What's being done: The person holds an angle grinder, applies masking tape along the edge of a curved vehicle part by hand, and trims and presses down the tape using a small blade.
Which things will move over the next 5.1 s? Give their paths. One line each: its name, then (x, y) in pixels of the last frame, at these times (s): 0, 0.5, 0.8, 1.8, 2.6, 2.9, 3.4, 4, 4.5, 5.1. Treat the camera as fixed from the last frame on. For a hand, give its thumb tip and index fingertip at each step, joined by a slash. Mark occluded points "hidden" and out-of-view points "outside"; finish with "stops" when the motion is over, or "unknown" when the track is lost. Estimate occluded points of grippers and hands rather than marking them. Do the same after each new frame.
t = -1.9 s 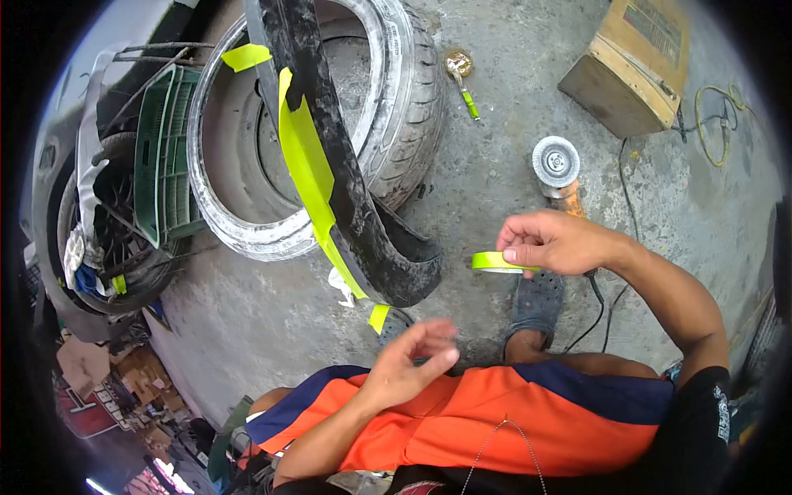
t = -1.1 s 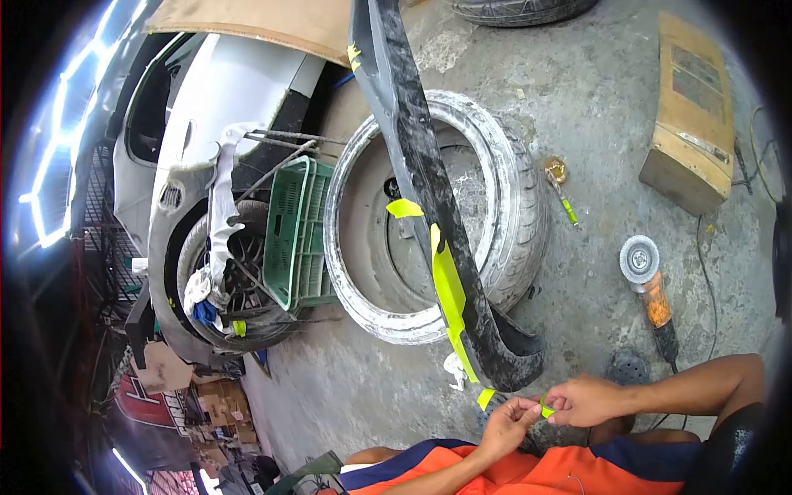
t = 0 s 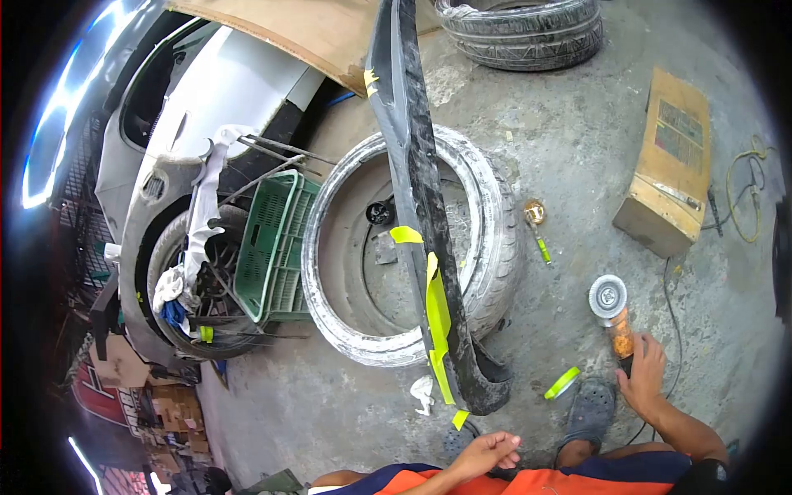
orange angle grinder: (619, 329) (620, 325) (607, 318) (491, 221) (437, 255) (421, 261) (428, 255) (421, 249) (426, 255) (425, 245)
left hand: (515, 440)/(521, 443) (530, 452)/(530, 439) (611, 414)/(604, 376) (572, 440)/(530, 411) (542, 458)/(468, 290) (520, 449)/(451, 288) (529, 443)/(454, 291) (527, 435)/(442, 285) (544, 436)/(445, 293) (543, 428)/(442, 283)
right hand: (619, 373)/(633, 342) (620, 359)/(636, 335) (603, 371)/(597, 331) (503, 354)/(533, 291) (463, 341)/(471, 296) (453, 336)/(454, 303) (461, 325)/(464, 295) (455, 313)/(457, 287) (467, 321)/(469, 301) (465, 302)/(466, 287)

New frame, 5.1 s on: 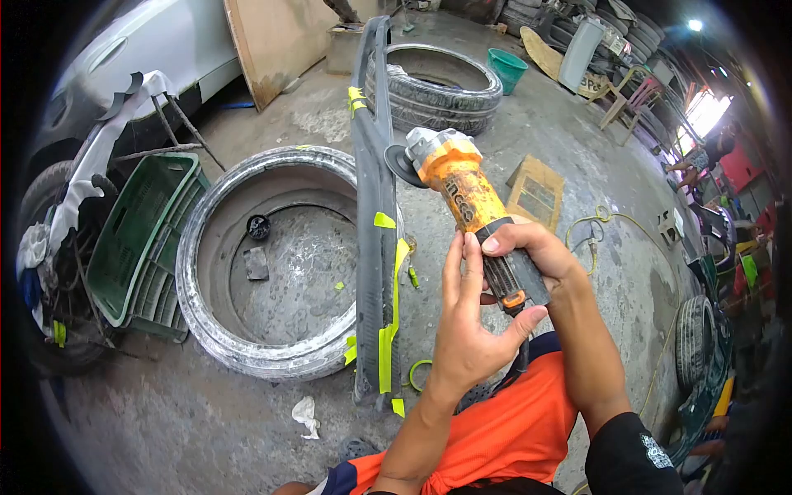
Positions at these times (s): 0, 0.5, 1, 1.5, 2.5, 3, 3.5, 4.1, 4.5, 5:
orange angle grinder: (470, 208) (495, 212) (482, 206) (477, 206) (472, 195) (475, 187) (467, 194) stops
left hand: (539, 313)/(464, 237) (354, 268)/(329, 244) (369, 266)/(355, 254) stops
right hand: (490, 242)/(476, 241) (512, 265)/(494, 252) (496, 256)/(478, 241) (494, 254)/(477, 244) (489, 249)/(470, 236) (491, 231)/(473, 221) (487, 243)/(464, 223) (488, 241)/(465, 219) (481, 239)/(465, 226) (480, 243)/(468, 226)

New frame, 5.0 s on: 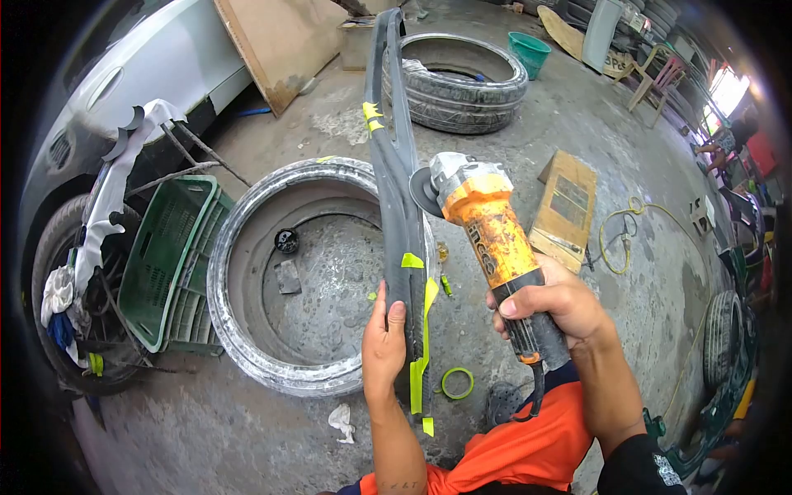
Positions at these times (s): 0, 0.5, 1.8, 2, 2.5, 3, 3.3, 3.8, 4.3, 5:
neon green masking tape roll: (457, 384) (457, 384) (457, 384) (457, 384) (457, 384) (457, 384) (456, 379) (494, 359) (502, 350) (500, 363)
orange angle grinder: (497, 245) (497, 247) (575, 260) (561, 293) (542, 328) (544, 304) (526, 310) (526, 315) (532, 315) (532, 315)
left hand: (400, 302)/(384, 282) (398, 302)/(382, 283) (559, 395)/(550, 350) (557, 384)/(558, 356) (554, 390)/(522, 366) (526, 383)/(518, 377) (471, 395)/(467, 387) (498, 372)/(492, 366) (501, 352)/(502, 345) (508, 372)/(508, 360)
right hand: (506, 308)/(496, 280) (504, 310)/(496, 282) (568, 305)/(558, 287) (546, 330)/(546, 311) (531, 363)/(537, 338) (539, 330)/(547, 304) (530, 330)/(535, 309) (527, 332)/(538, 311) (518, 373)/(518, 348) (511, 375)/(503, 349)

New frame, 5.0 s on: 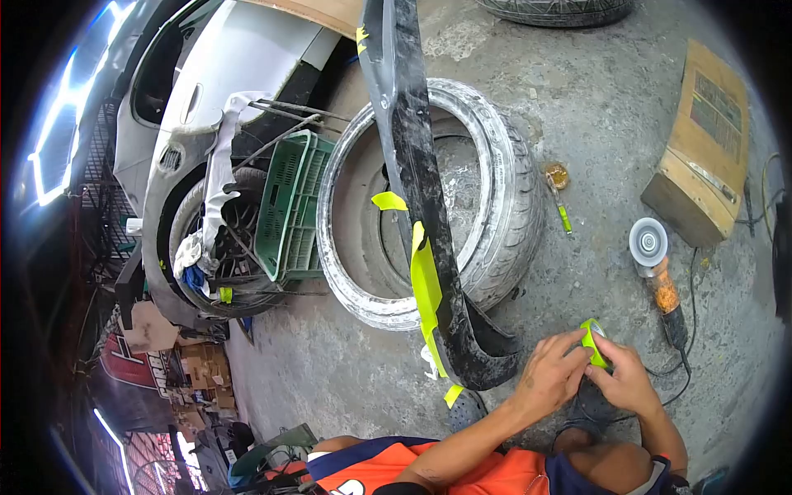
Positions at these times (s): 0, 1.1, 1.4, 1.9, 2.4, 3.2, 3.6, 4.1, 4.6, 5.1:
neon green masking tape roll: (594, 345) (623, 327) (633, 324) (630, 339) stops
short strip of neon green tape: hidden (593, 342) (581, 334) (557, 340) (563, 169) (350, 180) (360, 174) (352, 95) (377, 89) (384, 92)
left hand: (584, 366)/(589, 350) (580, 348)/(575, 347) (538, 416)/(544, 348) (532, 478)/(533, 363) (423, 438)/(425, 392) (327, 168)/(318, 146) (307, 166)/(308, 153) (330, 92)/(333, 79) (353, 83)/(355, 71) (358, 82)/(370, 72)
right hand: (589, 372)/(593, 330) (629, 323)/(627, 316) (610, 348)/(611, 316) (601, 306)/(576, 273) (588, 106)/(576, 72) (298, 178)/(317, 101) (309, 170)/(330, 126) (350, 110)/(367, 80) (389, 98)/(393, 92) (398, 108)/(398, 103)

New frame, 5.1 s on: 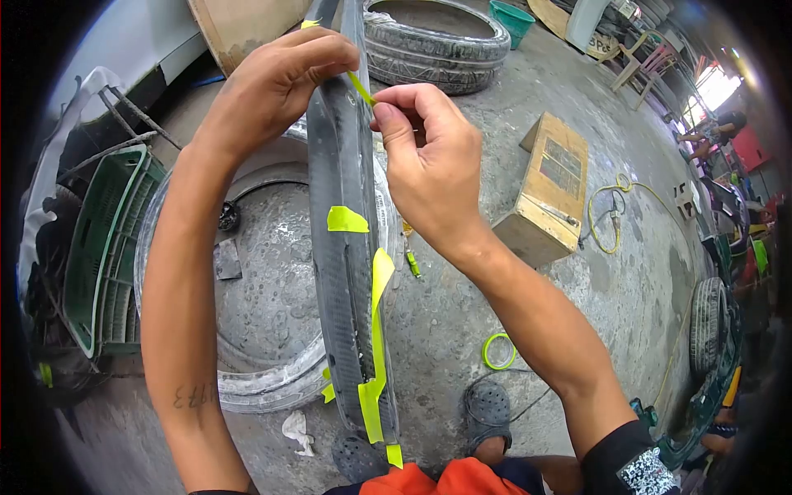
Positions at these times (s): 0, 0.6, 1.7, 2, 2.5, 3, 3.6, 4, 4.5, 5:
short strip of neon green tape: (360, 88) (355, 94) (351, 98) stops
left hand: (321, 67)/(348, 62) (312, 67)/(340, 65) (312, 81)/(337, 74) (323, 79)/(348, 67) (338, 75)/(350, 74) (322, 80)/(346, 54) (226, 169)/(219, 145) (249, 114)/(260, 127) (350, 79)/(327, 82) (271, 115)/(271, 108)
right hand: (384, 110)/(383, 105) (374, 116)/(376, 113) (369, 129)/(376, 121) (388, 128)/(376, 96) (404, 133)/(385, 90) (425, 188)/(401, 155) (529, 314)/(519, 308) (533, 345)/(523, 338) (536, 352)/(529, 346) (538, 351)/(529, 346)

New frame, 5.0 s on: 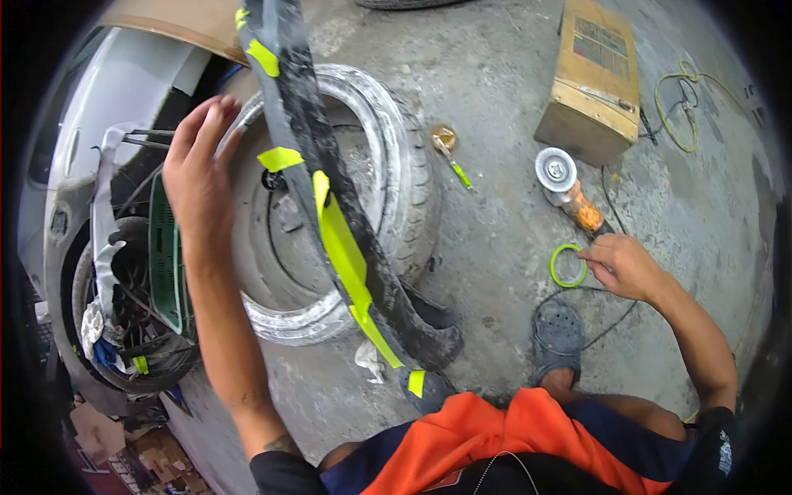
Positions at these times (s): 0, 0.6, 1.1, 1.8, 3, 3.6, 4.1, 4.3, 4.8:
thin metal tool with green handle: (455, 167) (455, 167) (452, 163) (478, 124) (460, 123) (452, 121) (468, 114) (460, 115) (466, 110)
left hand: (210, 108)/(219, 99) (225, 375)/(228, 368) (361, 458)/(355, 457) (407, 458)/(408, 454) (421, 450)/(419, 464) (427, 458)/(422, 466) (423, 448)/(420, 456) (421, 453)/(419, 463) (342, 421)/(341, 426)
right hand: (597, 268)/(586, 261) (506, 228)/(504, 218) (460, 181)/(467, 166) (478, 130)/(477, 123) (477, 113)/(476, 115) (454, 119)/(454, 110) (476, 104)/(476, 98) (465, 108)/(463, 101) (473, 100)/(474, 94)

